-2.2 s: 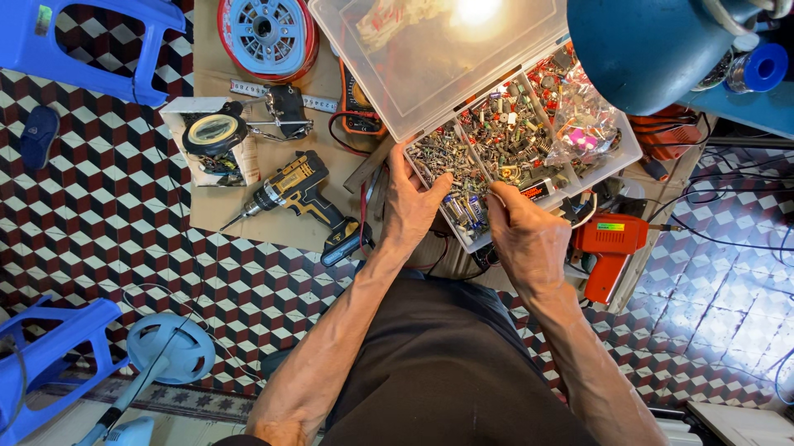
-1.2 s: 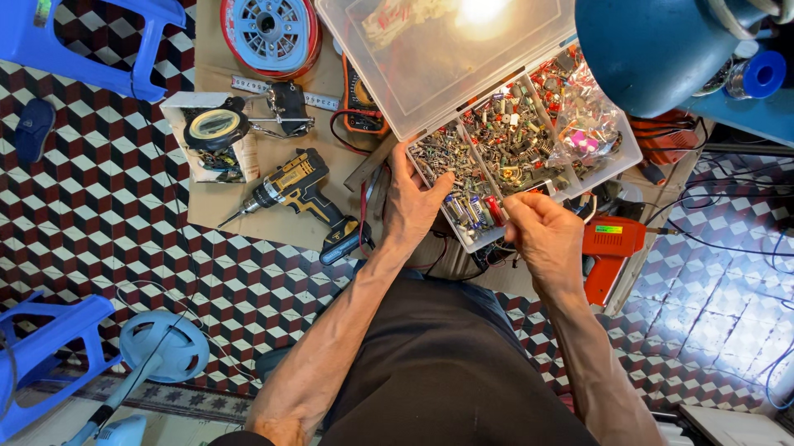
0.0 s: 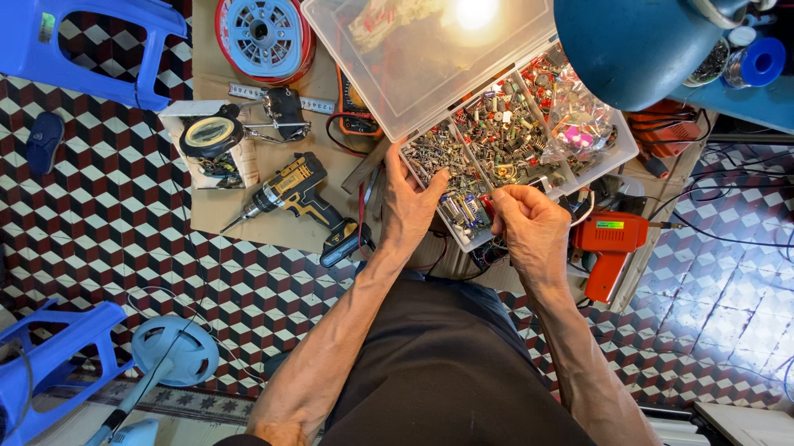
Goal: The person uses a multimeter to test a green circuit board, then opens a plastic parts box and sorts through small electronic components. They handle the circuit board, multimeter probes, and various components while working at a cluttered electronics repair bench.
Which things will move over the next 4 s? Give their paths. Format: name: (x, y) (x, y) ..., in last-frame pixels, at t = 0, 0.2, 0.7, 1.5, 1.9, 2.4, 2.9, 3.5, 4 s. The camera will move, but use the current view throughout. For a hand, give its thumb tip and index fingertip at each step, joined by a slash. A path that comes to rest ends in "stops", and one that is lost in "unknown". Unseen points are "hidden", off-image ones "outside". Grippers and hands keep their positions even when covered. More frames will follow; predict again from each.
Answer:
right hand: (499, 193)/(492, 196) (498, 193)/(491, 196) (462, 207)/(468, 184) (459, 221)/(468, 180) (460, 222)/(471, 180) (459, 222)/(472, 187) (452, 220)/(471, 191) (450, 218)/(469, 188) (459, 216)/(471, 183)

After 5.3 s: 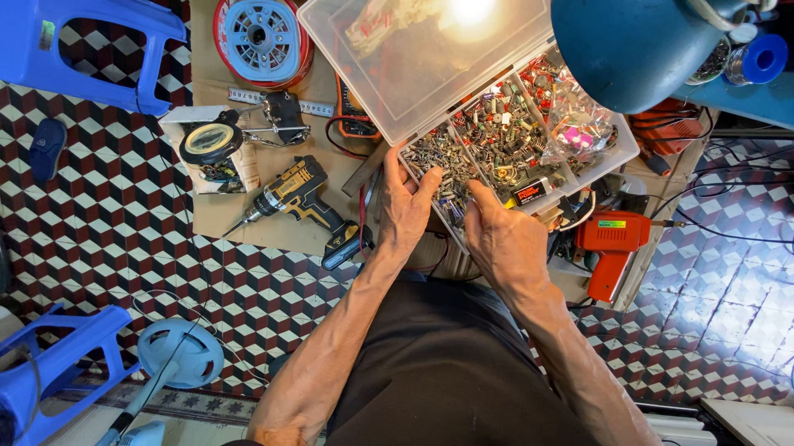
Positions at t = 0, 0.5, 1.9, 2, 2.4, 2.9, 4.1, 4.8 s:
right hand: (471, 207)/(471, 186) (469, 206)/(467, 187) (455, 206)/(450, 186) (454, 210)/(447, 186) (455, 206)/(453, 188) (457, 208)/(453, 188) (467, 210)/(468, 185) (465, 214)/(464, 197)

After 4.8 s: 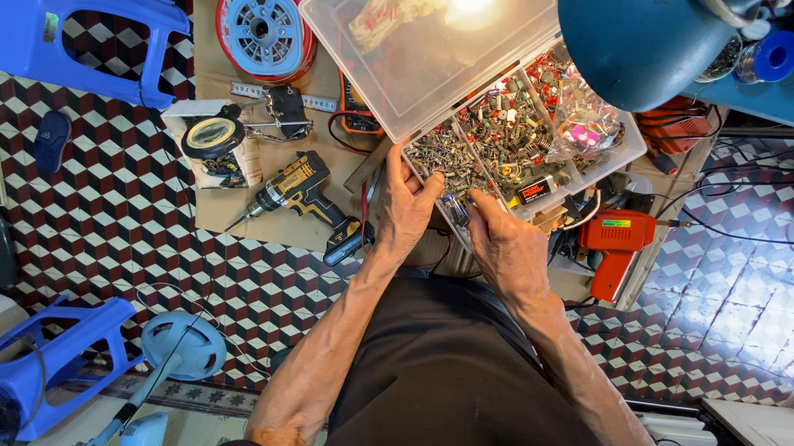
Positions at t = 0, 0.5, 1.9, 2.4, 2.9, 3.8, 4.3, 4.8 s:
right hand: (472, 212)/(471, 195) (475, 212)/(476, 197) (465, 198)/(461, 184) (473, 195)/(471, 179) (456, 183)/(460, 177) (466, 192)/(458, 175) (459, 202)/(460, 191) (460, 201)/(457, 184)

